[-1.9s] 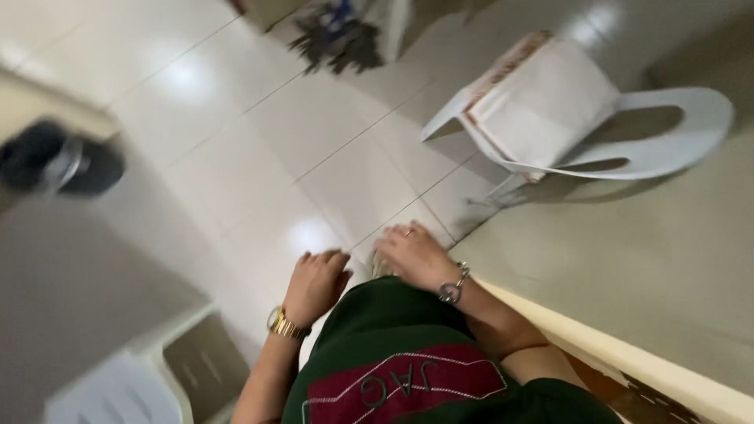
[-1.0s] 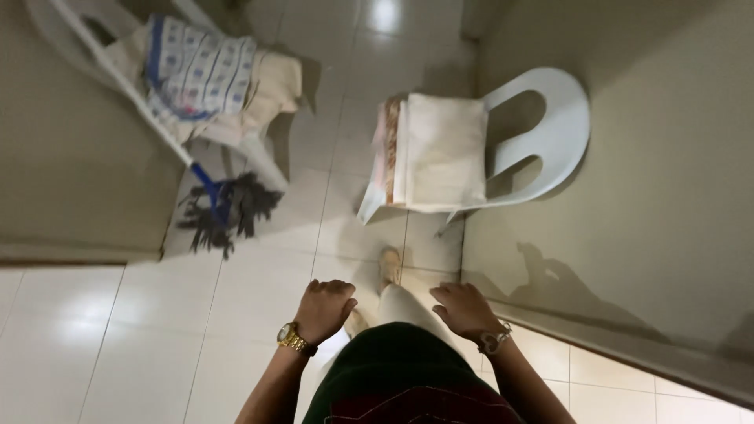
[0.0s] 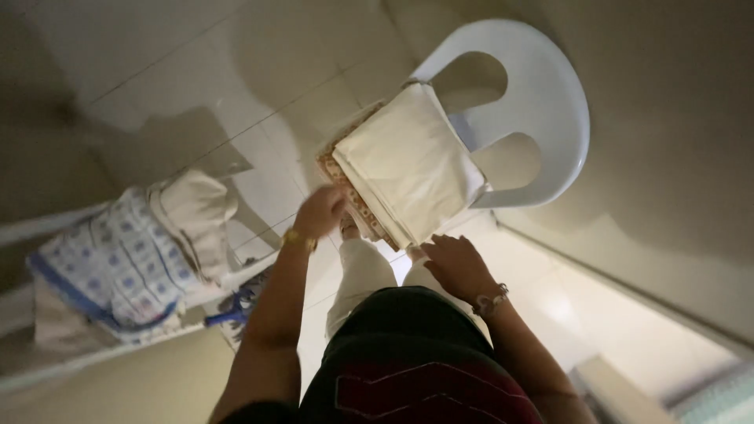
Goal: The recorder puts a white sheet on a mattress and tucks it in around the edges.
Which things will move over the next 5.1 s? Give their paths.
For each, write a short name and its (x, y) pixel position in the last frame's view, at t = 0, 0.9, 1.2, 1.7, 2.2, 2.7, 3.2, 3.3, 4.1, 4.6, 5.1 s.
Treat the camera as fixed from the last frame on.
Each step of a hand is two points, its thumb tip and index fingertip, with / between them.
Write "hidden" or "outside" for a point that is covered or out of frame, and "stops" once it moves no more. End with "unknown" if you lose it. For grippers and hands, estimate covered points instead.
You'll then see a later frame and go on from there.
white bed sheet: (412, 163) (425, 120) (438, 162) outside outside outside outside outside outside outside outside
left hand: (343, 200)/(346, 192) (420, 163)/(418, 159) (436, 218)/(431, 193) (361, 382)/(360, 373) outside outside outside outside outside outside outside
right hand: (427, 262)/(422, 248) (406, 191)/(439, 157) (462, 231)/(466, 208) outside outside outside outside outside outside outside outside

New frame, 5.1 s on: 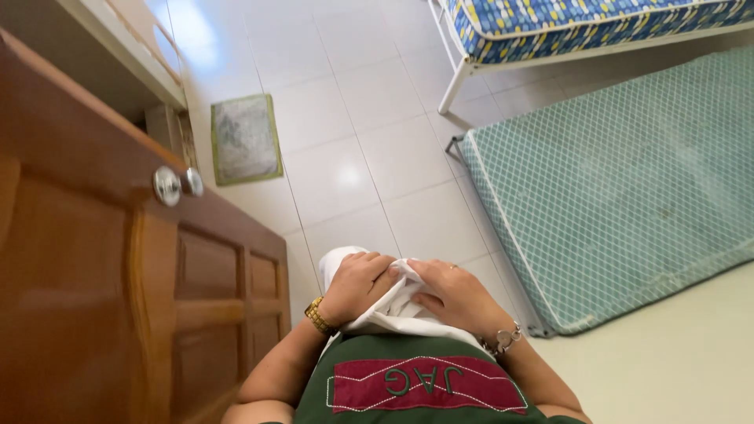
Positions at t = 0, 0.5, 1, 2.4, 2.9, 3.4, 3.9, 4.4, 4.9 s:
white bed sheet: (395, 302) (383, 173) (431, 67) outside outside outside outside outside (543, 31)
left hand: (395, 271)/(395, 268) (390, 151)/(388, 154) (432, 44)/(425, 53) outside outside outside outside outside outside
right hand: (414, 299)/(407, 261) (401, 172)/(408, 172) (441, 57)/(452, 51) outside outside outside outside unknown

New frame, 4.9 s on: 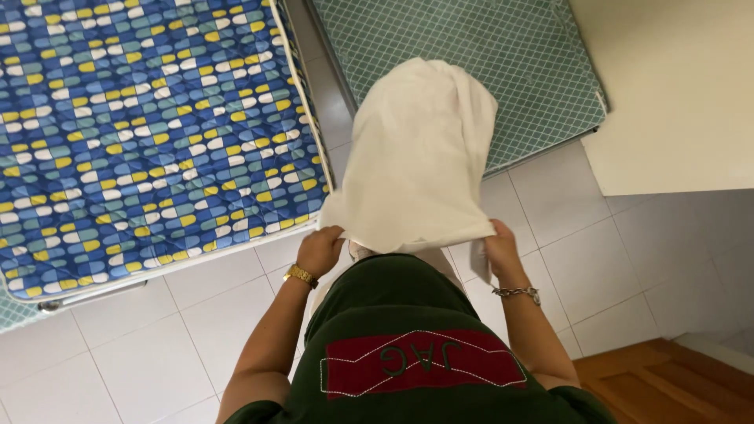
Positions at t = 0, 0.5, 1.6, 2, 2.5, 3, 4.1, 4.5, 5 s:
white bed sheet: (418, 163) (437, 138) (440, 16) outside (409, 10) (426, 58) (426, 66) (424, 62) (422, 33)
left hand: (343, 240)/(344, 235) (413, 196)/(403, 205) (432, 66)/(431, 64) (387, 28)/(388, 32) (396, 53)/(399, 54) (424, 109)/(428, 107) (419, 109)/(416, 105) (421, 104)/(418, 103) (418, 63)/(418, 64)
right hand: (483, 224)/(479, 222) (486, 197)/(484, 193) (442, 62)/(441, 47) outside (392, 28)/(399, 26) (436, 106)/(427, 108) (428, 117)/(433, 114) (430, 111)/(436, 106) (424, 75)/(432, 69)

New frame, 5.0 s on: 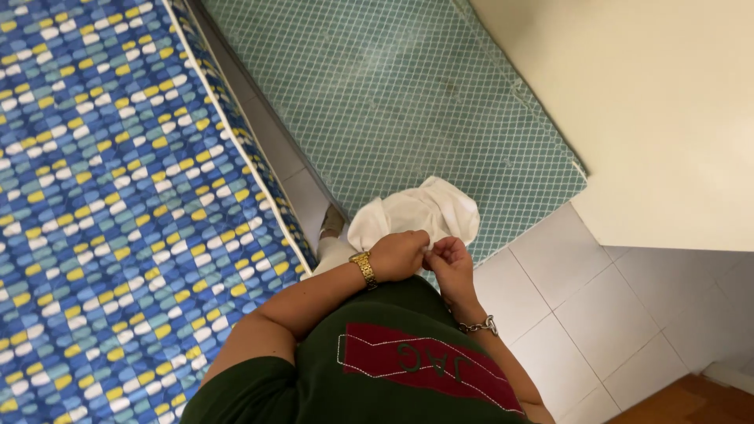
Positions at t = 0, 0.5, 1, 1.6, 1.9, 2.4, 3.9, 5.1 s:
white bed sheet: (418, 214) (339, 92) (355, 112) (362, 122) (400, 126) (452, 169) (509, 63) (408, 135)
left hand: (421, 249)/(420, 246) outside/(213, 1) (295, 83)/(308, 45) (341, 89)/(364, 102) (371, 91)/(394, 85) (310, 149)/(303, 133) (325, 100)/(339, 86) (368, 188)/(371, 181)
right hand: (428, 253)/(435, 245) (459, 165)/(474, 155) (394, 160)/(396, 151) (401, 159)/(416, 140) (390, 163)/(403, 144) (708, 211)/(685, 166) (745, 259)/(742, 246) (480, 196)/(486, 178)

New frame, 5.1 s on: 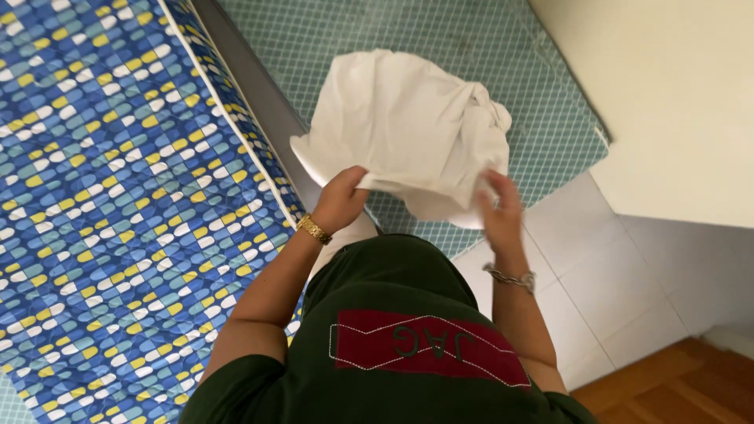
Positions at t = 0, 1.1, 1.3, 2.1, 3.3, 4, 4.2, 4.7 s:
white bed sheet: (406, 132) (420, 155) (422, 165) (425, 156) (389, 161) (397, 131) (391, 141) (378, 148)
left hand: (363, 190)/(367, 182) (319, 143)/(315, 135) (376, 190)/(376, 158) (442, 237)/(445, 228) (445, 222)/(456, 203) (411, 150)/(426, 139) (432, 198)/(441, 176) (423, 178)/(429, 173)
right hand: (482, 197)/(489, 178) (524, 239)/(515, 228) (518, 241)/(511, 227) (458, 228)/(460, 217) (497, 149)/(468, 139) (450, 181)/(444, 168) (455, 173)/(454, 156) (432, 184)/(431, 173)

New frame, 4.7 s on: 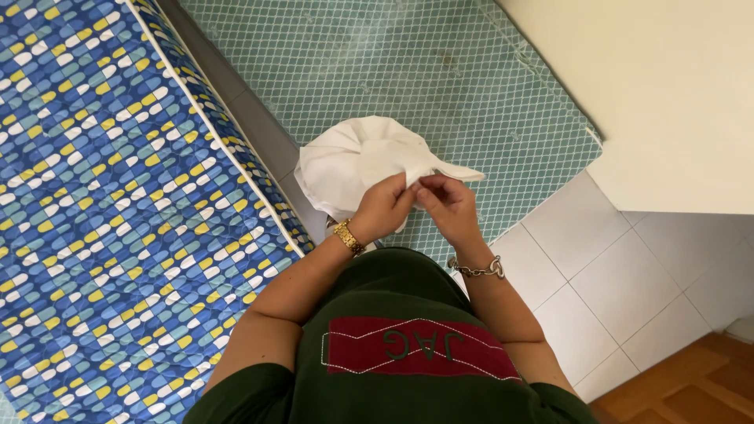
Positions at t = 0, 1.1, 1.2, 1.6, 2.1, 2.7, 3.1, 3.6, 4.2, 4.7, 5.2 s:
white bed sheet: (368, 161) (363, 164) (371, 163) (375, 166) (327, 108) (449, 13) (369, 123) (372, 134) (376, 133) (408, 95) (526, 7)
left hand: (414, 187)/(420, 182) (397, 194)/(397, 190) (379, 174)/(386, 170) (326, 156)/(338, 154) (229, 61)/(237, 66) (247, 22)/outside (245, 167)/(248, 167) (254, 157)/(246, 155) (269, 151)/(269, 161) (330, 9)/(345, 17) outside
right hand: (423, 192)/(422, 181) (422, 199)/(418, 196) (439, 191)/(431, 185) (449, 194)/(460, 181) (409, 144)/(411, 145) (469, 168)/(479, 168) (406, 250)/(417, 249) (384, 290)/(384, 299) (400, 261)/(402, 261) (536, 132)/(527, 122) unknown

